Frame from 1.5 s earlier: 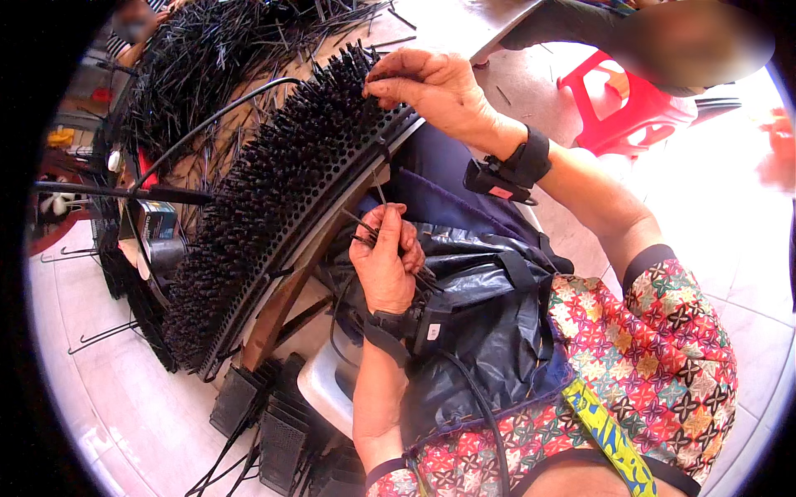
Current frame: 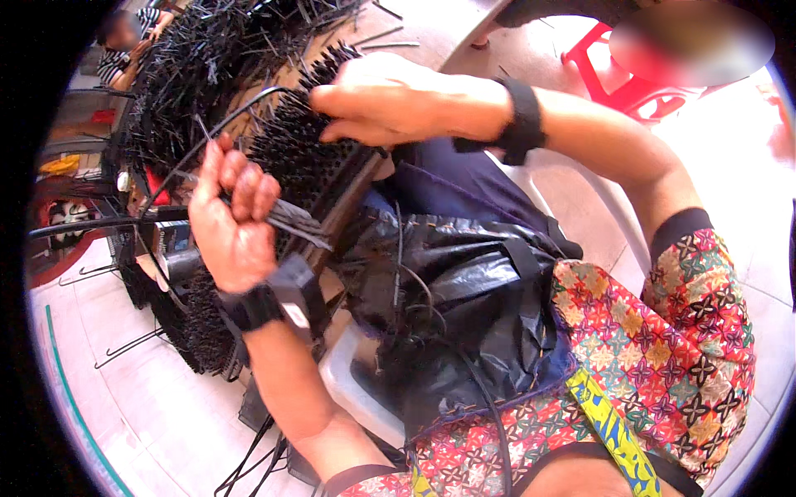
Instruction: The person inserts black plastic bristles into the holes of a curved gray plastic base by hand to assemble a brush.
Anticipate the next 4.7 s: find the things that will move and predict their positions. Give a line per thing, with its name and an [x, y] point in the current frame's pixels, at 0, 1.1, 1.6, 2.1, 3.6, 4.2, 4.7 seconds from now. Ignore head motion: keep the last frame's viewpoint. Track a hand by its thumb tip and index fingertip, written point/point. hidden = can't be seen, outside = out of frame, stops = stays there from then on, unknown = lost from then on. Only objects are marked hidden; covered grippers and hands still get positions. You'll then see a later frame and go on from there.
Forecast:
bristle-filled perforated base with hooked handle: [280, 184] [301, 207] [268, 205] [230, 218] [266, 367] [251, 371] [236, 408]
left hand: [211, 144]/[227, 141] [127, 262]/[141, 259] [140, 258]/[142, 256] [153, 245]/[160, 249] [232, 442]/[221, 435] [216, 433]/[212, 429] [215, 457]/[207, 451]
right hand: [335, 145]/[341, 113] [576, 175]/[566, 155] [588, 185]/[575, 174] [599, 230]/[593, 225] [372, 55]/[375, 59] [167, 215]/[165, 213] [192, 303]/[189, 298]

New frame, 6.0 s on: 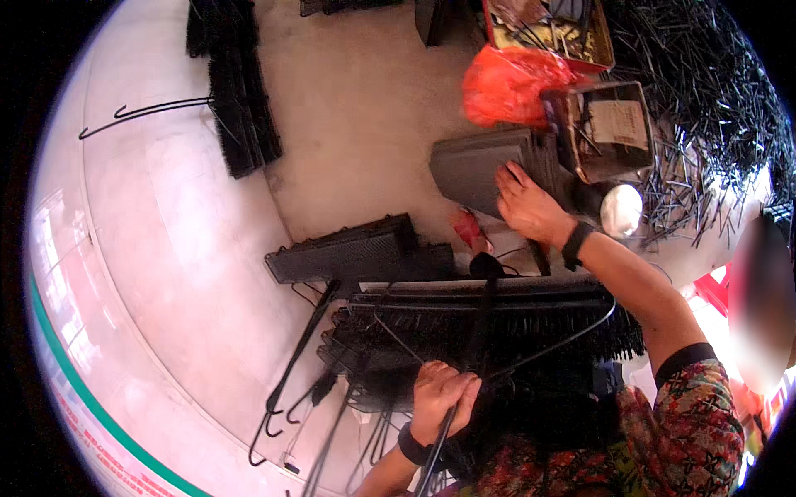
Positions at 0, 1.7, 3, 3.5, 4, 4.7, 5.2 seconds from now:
bristle-filled perforated base with hooked handle: [491, 323] [360, 263] [226, 195] [239, 138] [225, 127] [210, 178] [221, 194]
bristle-filled base with long hooked handle: [234, 114] [234, 114] [234, 114] [234, 114] [234, 114] [230, 142] [226, 127]
bristle-filled base with shorter hooked handle: [259, 109] [259, 109] [259, 109] [259, 109] [259, 109] [257, 135] [247, 121]
left hand: [476, 384]/[470, 380] [321, 327]/[316, 323] [187, 256]/[191, 262] [174, 227]/[184, 237] [180, 200]/[188, 213] [191, 225]/[200, 224] [202, 239]/[214, 238]
right hand: [508, 209]/[507, 193] [510, 217]/[508, 201] [555, 238]/[552, 207] [554, 227]/[550, 212] [367, 20]/[364, 16] [116, 146]/[120, 136] [134, 119]/[136, 122]

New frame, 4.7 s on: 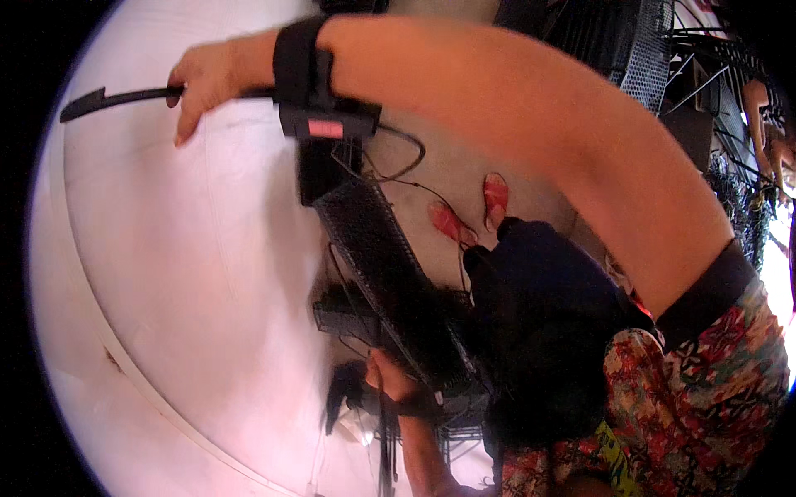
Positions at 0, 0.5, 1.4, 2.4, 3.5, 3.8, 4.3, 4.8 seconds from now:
bristle-filled perforated base with hooked handle: [392, 280] [375, 284] [379, 247] [388, 259] [388, 253] [394, 255] [404, 259] [398, 253]
bristle-filled base with long hooked handle: [318, 155] [323, 130] [332, 110] [328, 121] [321, 117] [310, 159] [311, 114] [311, 114]
bristle-filled base with shorter hooked handle: [346, 152] [347, 132] [351, 111] [344, 122] [337, 120] [334, 157] [340, 111] [340, 111]
left hand: [376, 348]/[392, 349] [353, 344]/[366, 340] [326, 292]/[339, 294] [335, 312]/[341, 317] [358, 306]/[359, 315] [358, 306]/[363, 315] [363, 310]/[370, 316] [358, 311]/[362, 314]
right hand: [180, 151]/[178, 110] [255, 101]/[246, 102] [469, 132]/[458, 121] [531, 146]/[516, 120] [308, 109]/[337, 87] [195, 131]/[199, 120] [231, 231]/[227, 214] [513, 267]/[504, 260]

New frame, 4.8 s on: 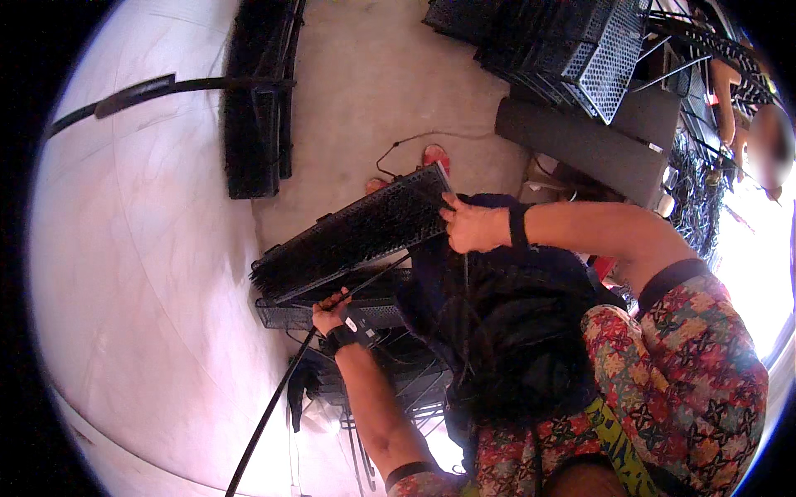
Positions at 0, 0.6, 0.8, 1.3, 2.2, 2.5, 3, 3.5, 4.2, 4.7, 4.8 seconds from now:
bristle-filled perforated base with hooked handle: [354, 236] [362, 240] [362, 238] [344, 199] [317, 210] [317, 212] [312, 237] [298, 227] [271, 168] [259, 149] [258, 141]
bristle-filled base with long hooked handle: [252, 99] [252, 99] [252, 99] [252, 99] [261, 107] [266, 86] [265, 73] [271, 83] [282, 44] [285, 34] [287, 25]
bristle-filled base with shorter hooked handle: [281, 93] [281, 93] [281, 93] [281, 93] [281, 93] [281, 93] [282, 69] [289, 83] [302, 52] [306, 43] [306, 38]
left hand: [318, 301]/[323, 304] [309, 310]/[312, 318] [295, 317]/[304, 322] [286, 293]/[300, 291] [285, 303]/[292, 296] [287, 304]/[298, 298] [284, 327]/[296, 319] [271, 333]/[287, 326] [238, 282]/[242, 272] [237, 261]/[248, 244] [232, 243]/[243, 228]
right hand: [477, 241]/[467, 234] [518, 202]/[512, 193] [536, 222]/[530, 217] [498, 184]/[495, 178] [101, 151]/[113, 122] [125, 111]/[140, 85] [182, 113]/[168, 72] [326, 68]/[276, 50] [443, 76]/[413, 50] stops

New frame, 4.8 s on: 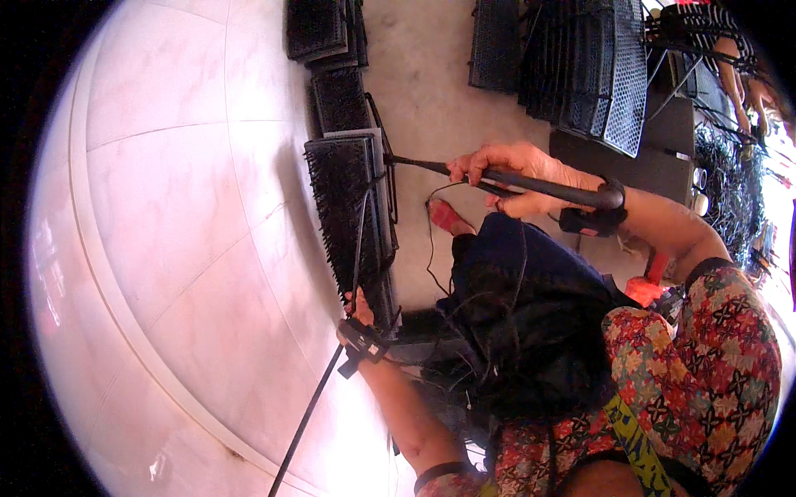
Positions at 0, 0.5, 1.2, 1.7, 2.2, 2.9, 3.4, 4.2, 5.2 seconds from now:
bristle-filled perforated base with hooked handle: [348, 221] [337, 174] [330, 160] [339, 149] [356, 137] [386, 105] [375, 131] [457, 172] [457, 172]
bristle-filled base with long hooked handle: [342, 112] [356, 150] [354, 142] [360, 135] [376, 133] [376, 129] [381, 140] [442, 162] [442, 162]
bristle-filled base with shorter hooked handle: [363, 122] [373, 160] [366, 148] [371, 142] [388, 139] [390, 136] [398, 141] [446, 157] [446, 157]
left hand: [342, 307]/[350, 293] [335, 243]/[338, 233] [317, 237]/[333, 235] [337, 240]/[342, 242] [323, 237]/[329, 240] [307, 194]/[313, 204] [333, 199]/[330, 206] [453, 296]/[463, 311] [523, 294]/[505, 281]
right hand: [502, 202]/[480, 183] [490, 219]/[463, 196] [415, 254]/[398, 227] [389, 261]/[367, 236] [406, 259]/[387, 236] [425, 253]/[404, 229] [341, 284]/[321, 241] [559, 258]/[577, 237] [557, 305]/[550, 309]

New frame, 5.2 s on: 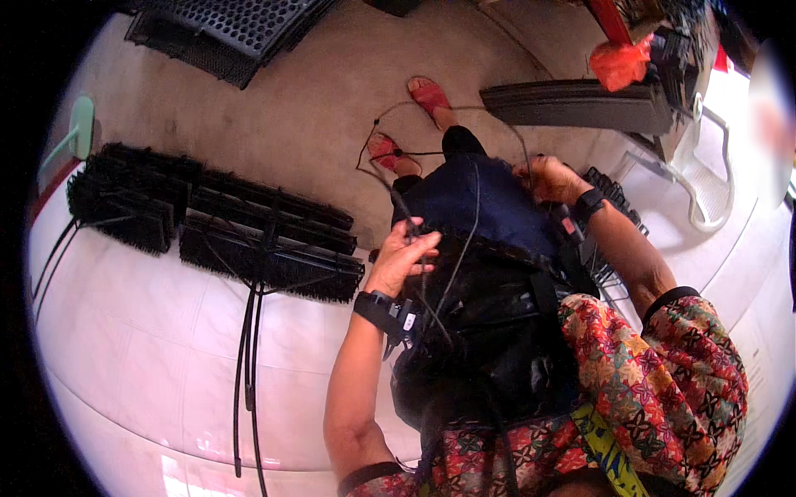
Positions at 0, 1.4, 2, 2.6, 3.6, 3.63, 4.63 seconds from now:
left hand: [434, 239]/[421, 225] [374, 273]/[420, 237] [302, 219]/[320, 185] [412, 218]/[452, 198] [313, 213]/[300, 197] [321, 218]/[304, 199] [349, 167]/[347, 152]
right hand: [526, 168]/[522, 177] [579, 150]/[551, 131] [560, 183]/[554, 188] [407, 246]/[401, 233] [466, 297]/[462, 300] [467, 298]/[463, 301] [484, 316]/[481, 314]

